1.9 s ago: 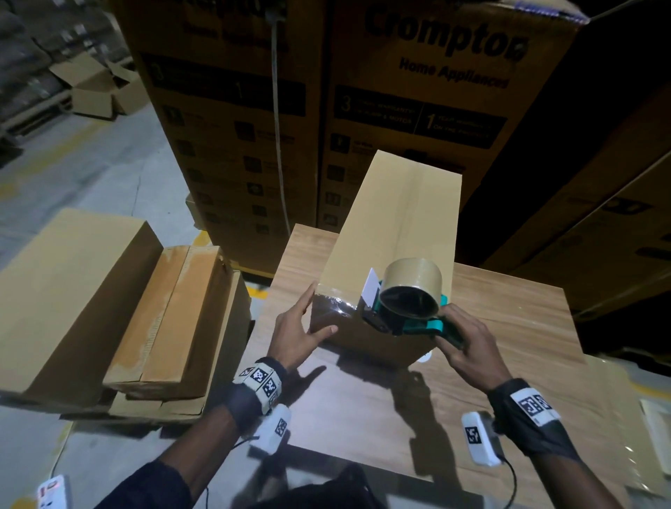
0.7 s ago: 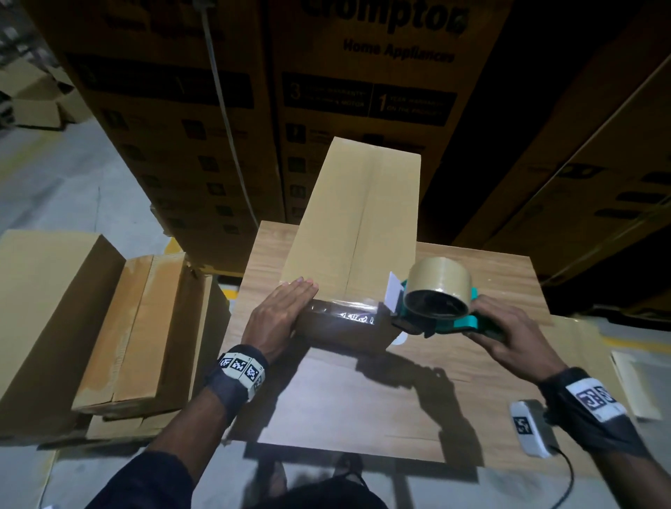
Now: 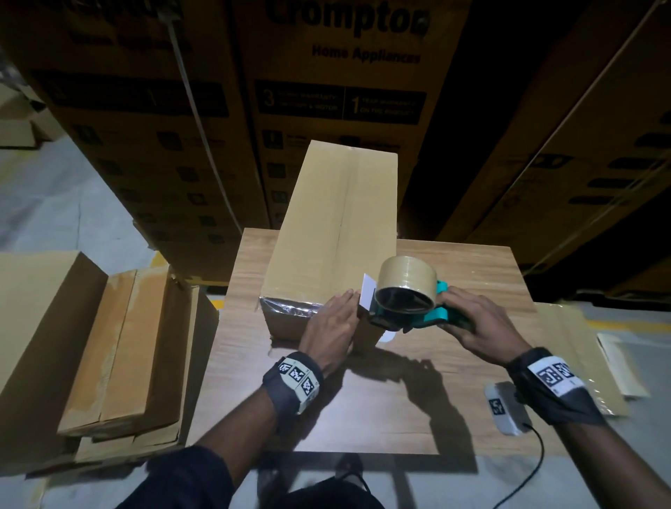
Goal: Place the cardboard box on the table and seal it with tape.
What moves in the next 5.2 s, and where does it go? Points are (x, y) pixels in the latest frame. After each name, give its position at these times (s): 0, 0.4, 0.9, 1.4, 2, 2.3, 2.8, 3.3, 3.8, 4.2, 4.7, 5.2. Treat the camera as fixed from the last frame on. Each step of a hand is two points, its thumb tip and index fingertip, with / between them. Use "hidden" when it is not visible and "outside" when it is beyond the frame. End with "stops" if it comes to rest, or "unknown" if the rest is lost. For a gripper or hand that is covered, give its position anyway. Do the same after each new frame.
teal tape dispenser with tape roll: (409, 300) (426, 295) (480, 314) (443, 327) (438, 348) (453, 353) (445, 370) (430, 392) stops
left hand: (347, 338)/(358, 311) (325, 333)/(360, 300) (329, 340)/(361, 302) (337, 342)/(362, 303) (335, 342)/(362, 302) (342, 346)/(367, 305) (329, 328)/(318, 290) (238, 309)/(269, 279) (263, 302)/(268, 291) (270, 307)/(272, 295) (267, 307)/(274, 296) (327, 309)/(326, 303)
right hand: (440, 330)/(429, 306) (460, 332)/(447, 309) (509, 351)/(500, 329) (450, 366)/(436, 344) (466, 378)/(438, 356) (449, 392)/(442, 366) (425, 387)/(447, 382) (407, 332)/(389, 284) (390, 331)/(375, 294) (376, 325)/(372, 296) (382, 322)/(372, 295) (330, 307)/(334, 303)

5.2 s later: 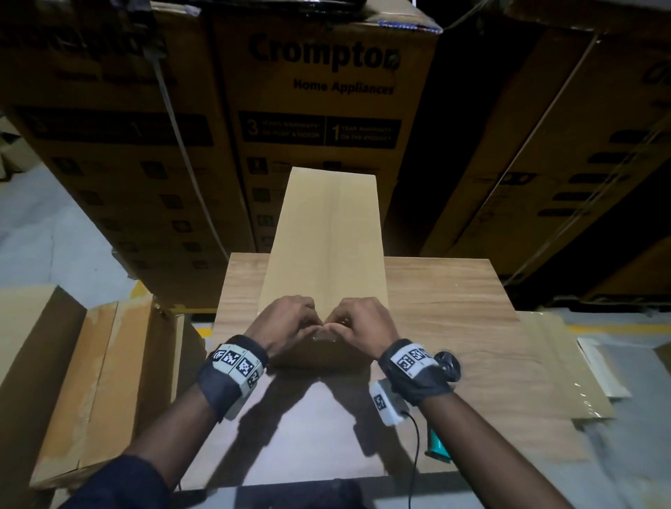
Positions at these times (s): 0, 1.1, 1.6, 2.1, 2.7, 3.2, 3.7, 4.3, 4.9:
long tan cardboard box: (327, 257) (327, 257) (327, 257) (327, 257) (326, 292) (321, 325) (324, 319) (321, 261) (413, 247)
left hand: (319, 330)/(319, 324) (296, 336)/(291, 323) (271, 332)/(272, 318) (280, 328)/(270, 289) (273, 330)/(258, 331) (264, 342)/(249, 346) (288, 277)/(279, 291) (270, 232)/(260, 234) (357, 227)/(350, 212)
right hand: (323, 327)/(327, 323) (356, 340)/(371, 323) (376, 345)/(382, 327) (364, 309)/(385, 287) (353, 345)/(388, 327) (366, 359)/(383, 345) (352, 289)/(363, 301) (363, 242)/(364, 240) (474, 248)/(483, 233)

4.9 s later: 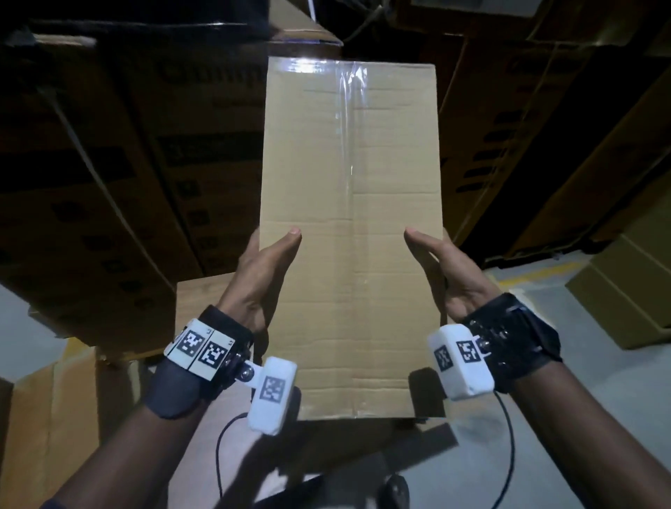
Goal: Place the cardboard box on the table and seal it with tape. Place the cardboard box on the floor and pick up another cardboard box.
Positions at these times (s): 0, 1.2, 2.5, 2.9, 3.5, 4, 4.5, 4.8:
long tan cardboard box: (351, 239) outside (475, 313) (465, 319) (465, 318) (474, 311) stops
left hand: (297, 231)/(288, 219) (663, 280)/(638, 270) (471, 319)/(458, 325) (459, 326)/(448, 326) (454, 331)/(445, 331) (478, 311)/(477, 308) (535, 248)/(529, 246) (545, 258)/(539, 256)
right hand: (399, 230)/(404, 216) outside (494, 315)/(489, 311) (481, 323)/(477, 320) (486, 315)/(480, 314) (505, 297)/(500, 295) (537, 245)/(531, 245) (539, 252)/(532, 252)

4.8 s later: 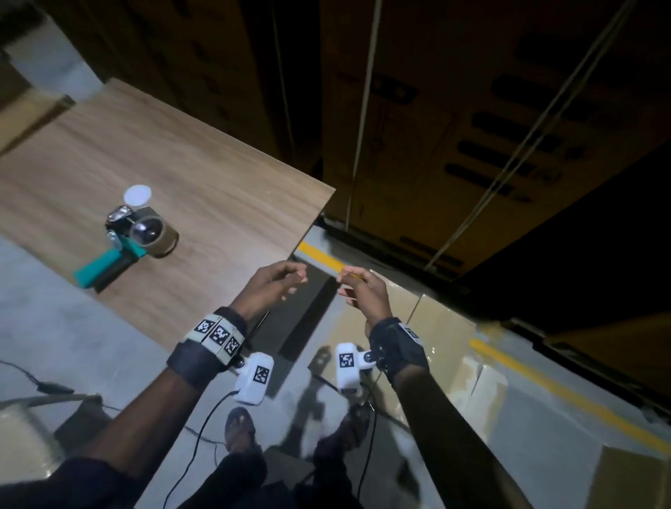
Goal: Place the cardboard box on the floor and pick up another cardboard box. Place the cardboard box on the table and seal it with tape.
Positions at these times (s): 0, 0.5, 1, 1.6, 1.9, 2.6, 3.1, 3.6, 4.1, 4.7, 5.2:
left hand: (304, 275)/(310, 269) (64, 264)/(76, 264) outside outside outside outside outside outside outside outside outside
right hand: (346, 277)/(344, 272) (99, 270)/(99, 266) outside outside outside outside outside outside outside outside outside

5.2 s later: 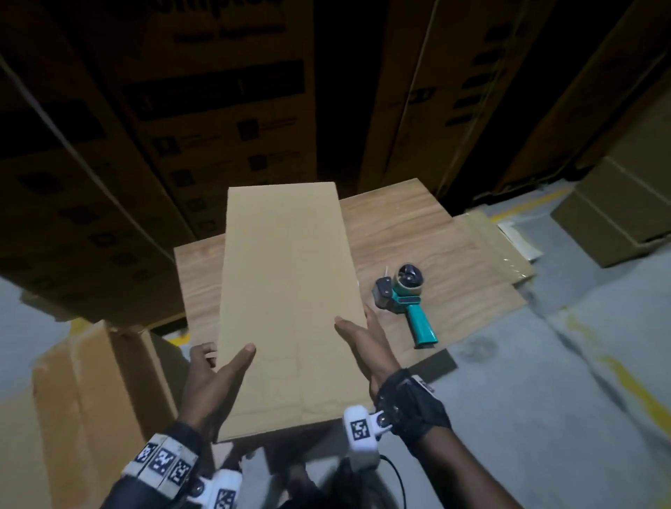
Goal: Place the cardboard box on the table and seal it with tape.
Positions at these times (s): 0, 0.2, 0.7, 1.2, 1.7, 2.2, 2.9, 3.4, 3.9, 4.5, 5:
teal tape dispenser with tape roll: (405, 299) (405, 299) (405, 299) (416, 296) (445, 285) (519, 234) (457, 231) (471, 195) (388, 216) (349, 241) (350, 241)
long tan cardboard box: (290, 304) (286, 300) (277, 271) (300, 259) (333, 255) (372, 243) (356, 254) (366, 266) (383, 267) stops
left hand: (255, 348)/(223, 347) (249, 335)/(217, 331) (260, 304)/(226, 310) (310, 292)/(276, 309) (376, 288)/(339, 306) (395, 266)/(363, 264) (337, 279)/(315, 243) (371, 300)/(337, 282) (312, 193)/(337, 222) (300, 242)/(321, 266) (312, 277)/(319, 276)
right hand: (333, 326)/(346, 305) (327, 314)/(342, 291) (335, 265)/(339, 252) (406, 322)/(422, 311) (444, 306)/(441, 309) (517, 259)/(506, 256) (474, 264)/(466, 256) (493, 230)/(482, 223) (409, 269)/(413, 215) (372, 292)/(366, 242) (374, 295)/(369, 245)

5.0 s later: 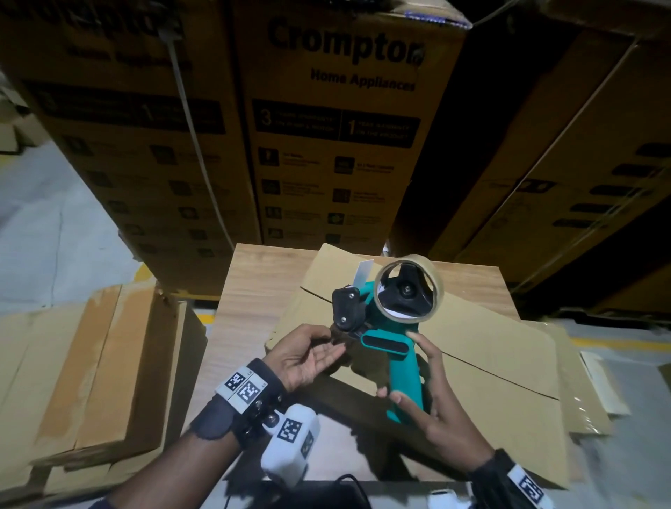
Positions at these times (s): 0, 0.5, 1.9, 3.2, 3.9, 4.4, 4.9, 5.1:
teal tape dispenser with tape roll: (390, 323) (381, 327) (379, 297) (374, 302) (371, 302) (433, 323) (443, 332) (444, 331)
left hand: (336, 340)/(344, 344) (320, 331)/(319, 336) (285, 277)/(276, 282) (315, 312)/(309, 272) (326, 328)/(316, 283) (326, 329)/(316, 283) (337, 336)/(318, 283) (367, 350)/(337, 289)
right hand: (391, 398)/(407, 340) (393, 374)/(402, 337) (412, 331)/(398, 305) (405, 336)/(396, 314) (405, 334)/(393, 307) (470, 359)/(455, 327) (480, 370)/(466, 340) (480, 369)/(467, 342)

